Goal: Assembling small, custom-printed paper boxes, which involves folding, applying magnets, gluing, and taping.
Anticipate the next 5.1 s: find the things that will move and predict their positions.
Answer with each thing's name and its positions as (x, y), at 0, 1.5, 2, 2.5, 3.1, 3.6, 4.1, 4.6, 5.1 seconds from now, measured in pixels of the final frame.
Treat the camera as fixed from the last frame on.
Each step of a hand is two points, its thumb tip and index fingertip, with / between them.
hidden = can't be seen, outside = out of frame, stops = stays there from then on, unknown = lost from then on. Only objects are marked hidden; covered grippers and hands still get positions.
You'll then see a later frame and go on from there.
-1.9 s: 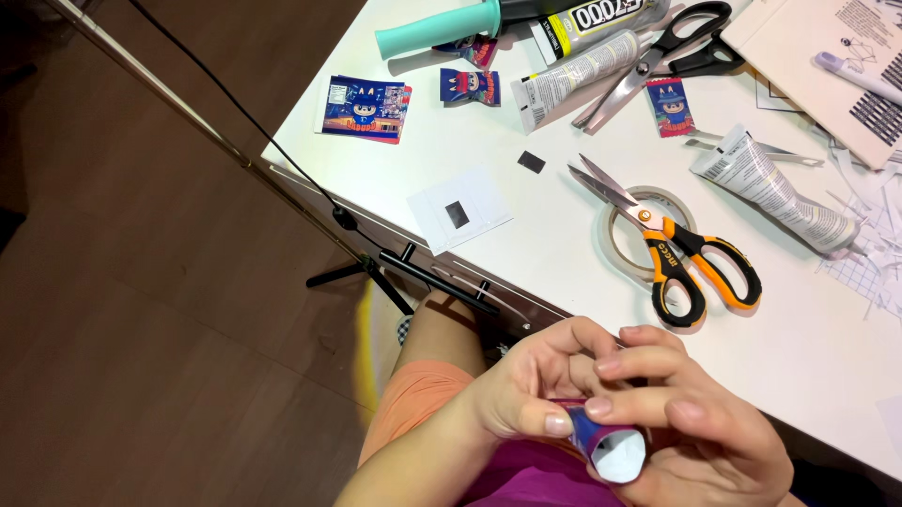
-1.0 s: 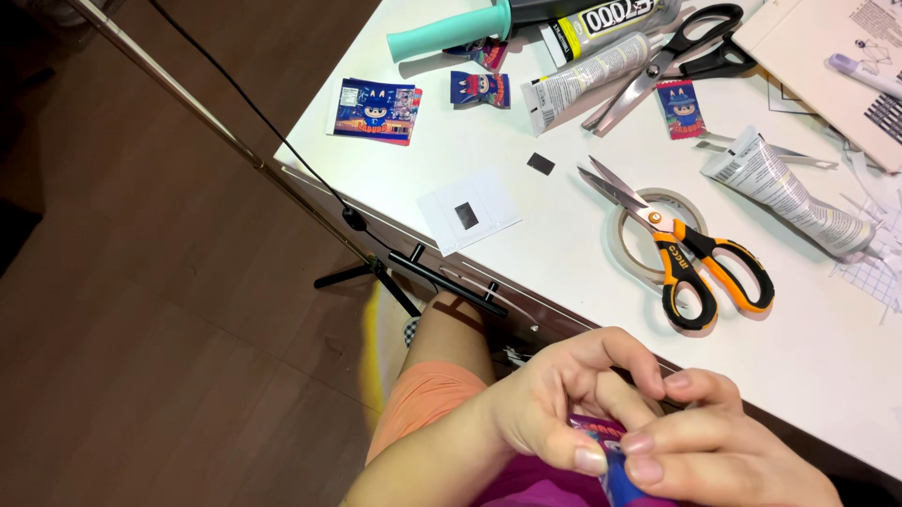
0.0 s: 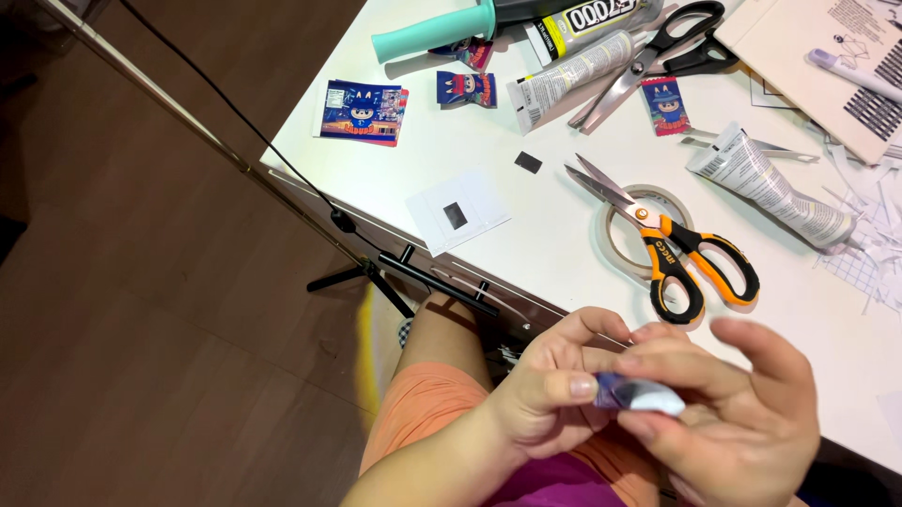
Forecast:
small blue and magenta printed paper packet: (627, 394) (619, 376) (624, 374) (620, 375) (621, 371) (608, 353) (609, 352) (614, 356) (611, 363)
left hand: (594, 389)/(622, 333) (597, 371)/(608, 324) (598, 367)/(610, 324) (593, 371)/(607, 326) (589, 366)/(604, 323) (592, 345)/(586, 315) (593, 343)/(585, 319) (593, 350)/(588, 320) (611, 393)/(592, 309)
right hand: (629, 426)/(729, 327) (639, 382)/(720, 319) (641, 382)/(719, 298) (634, 391)/(729, 299) (640, 387)/(729, 279) (638, 358)/(667, 280) (634, 354)/(648, 268) (659, 363)/(666, 282) (672, 370)/(745, 324)

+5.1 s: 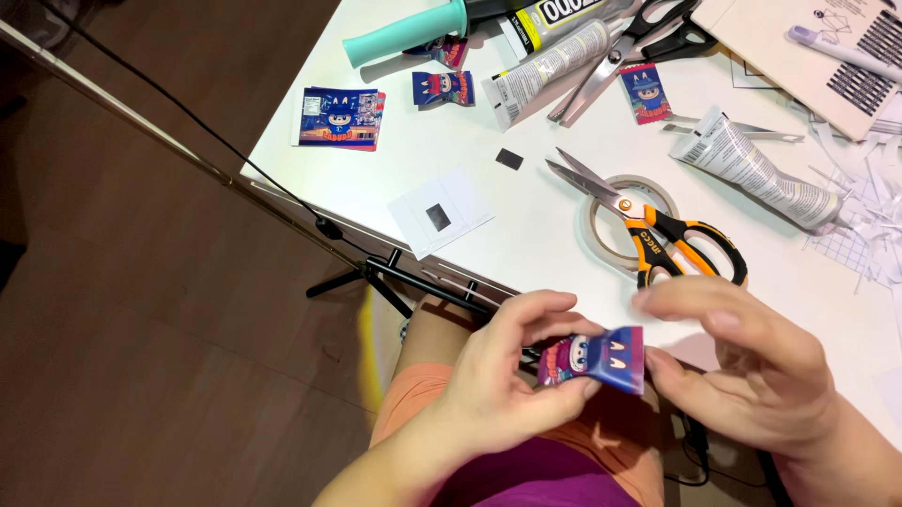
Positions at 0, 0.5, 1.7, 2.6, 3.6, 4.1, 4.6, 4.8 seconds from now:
small blue and magenta printed paper packet: (592, 359) (616, 359) (585, 352) (592, 379) (594, 371) (592, 379) (601, 381) (612, 379)
left hand: (594, 389)/(571, 305) (587, 363)/(611, 339) (610, 393)/(590, 315) (588, 372)/(577, 376) (590, 373)/(585, 367) (579, 375)/(571, 374) (585, 377)/(586, 374) (595, 368)/(602, 365)
right hand: (654, 362)/(718, 315) (631, 345)/(665, 277) (610, 354)/(651, 286) (616, 381)/(631, 300) (605, 373)/(607, 365) (608, 376)/(615, 373) (628, 377)/(629, 374) (612, 383)/(611, 363)

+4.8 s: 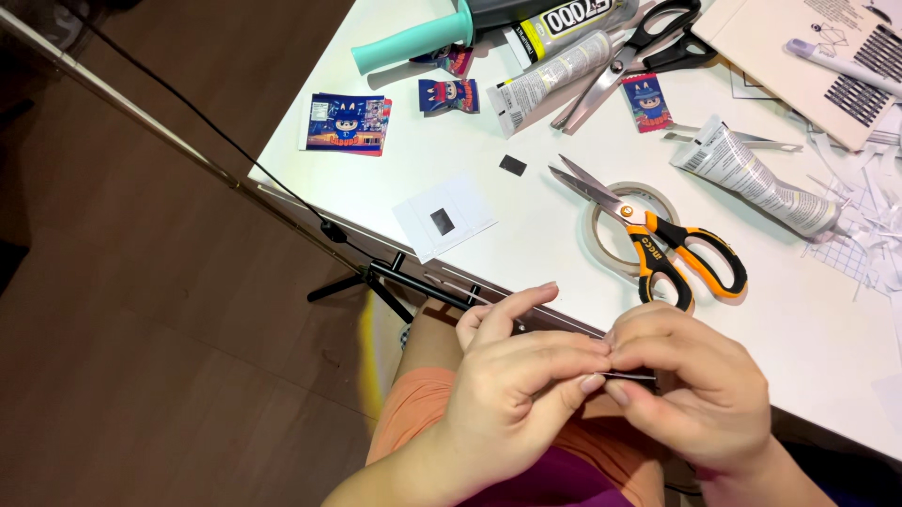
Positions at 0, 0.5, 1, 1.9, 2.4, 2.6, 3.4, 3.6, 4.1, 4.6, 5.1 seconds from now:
small blue and magenta printed paper packet: (612, 380) (604, 385) (591, 379) (565, 376) (581, 345) (583, 363) (590, 361) (589, 365) (595, 367) (598, 352) (595, 351)
left hand: (595, 369)/(602, 366) (598, 388)/(591, 390) (575, 371)/(569, 375) (553, 363)/(543, 363) (562, 359)/(562, 327) (546, 373)/(562, 342) (571, 334)/(571, 341) (572, 344)/(568, 346) (576, 343)/(580, 350) (582, 335)/(578, 338) (567, 333)/(579, 334)
right hand: (612, 385)/(611, 365) (612, 395)/(609, 392) (602, 376)/(604, 380) (581, 374)/(585, 373) (595, 348)/(588, 341) (595, 361)/(588, 361) (606, 344)/(609, 359) (604, 354)/(599, 360) (600, 357)/(592, 357) (592, 357)/(584, 366) (586, 359)/(575, 359)

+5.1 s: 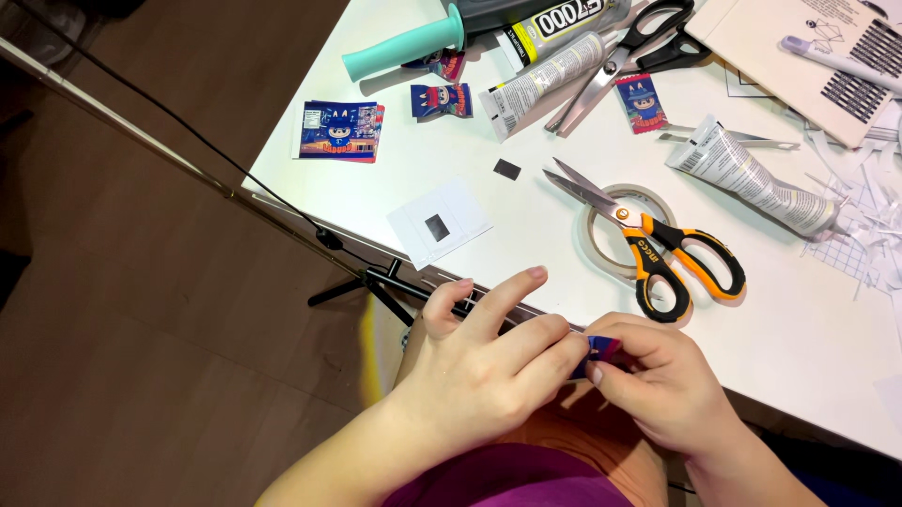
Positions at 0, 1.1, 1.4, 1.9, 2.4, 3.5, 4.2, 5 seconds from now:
small blue and magenta printed paper packet: (593, 356) (564, 388) (576, 399) (586, 407) (583, 389) (583, 390) (587, 379) (587, 389)
left hand: (563, 340)/(576, 341) (580, 397)/(570, 388) (580, 401)/(568, 397) (568, 398)/(562, 399) (573, 376)/(557, 381) (562, 377)/(553, 382) (577, 366)/(572, 367) (572, 370)/(565, 371)
right hand: (585, 364)/(574, 364) (586, 386)/(585, 387) (598, 394)/(599, 393) (607, 395)/(607, 401) (584, 375)/(591, 374) (603, 372)/(615, 374) (590, 365)/(596, 361) (610, 373)/(612, 370)

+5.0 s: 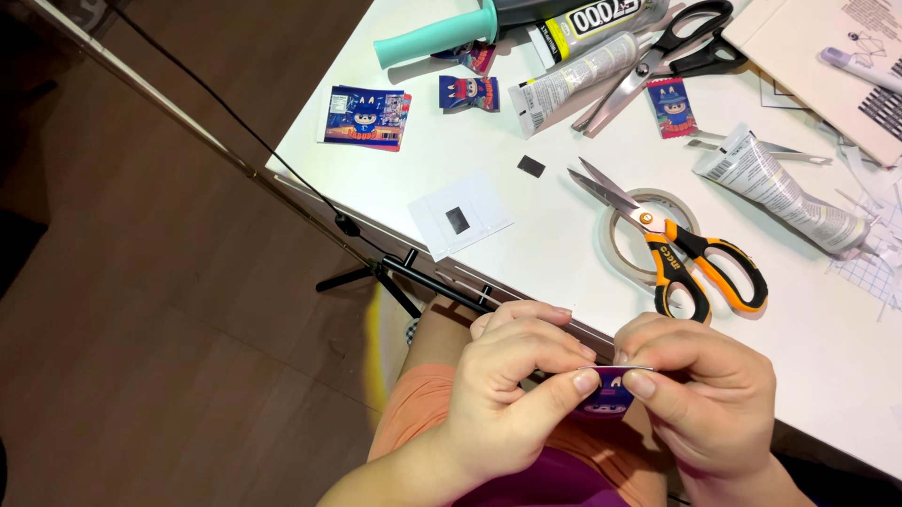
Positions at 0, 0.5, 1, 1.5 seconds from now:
small blue and magenta printed paper packet: (607, 392) (559, 288) (557, 326) (567, 330)
left hand: (594, 372)/(586, 372) (533, 265)/(534, 267) (556, 301)/(556, 250) (559, 304)/(549, 237)
right hand: (631, 378)/(633, 375) (598, 337)/(611, 232) (621, 334)/(596, 300) (620, 333)/(589, 300)

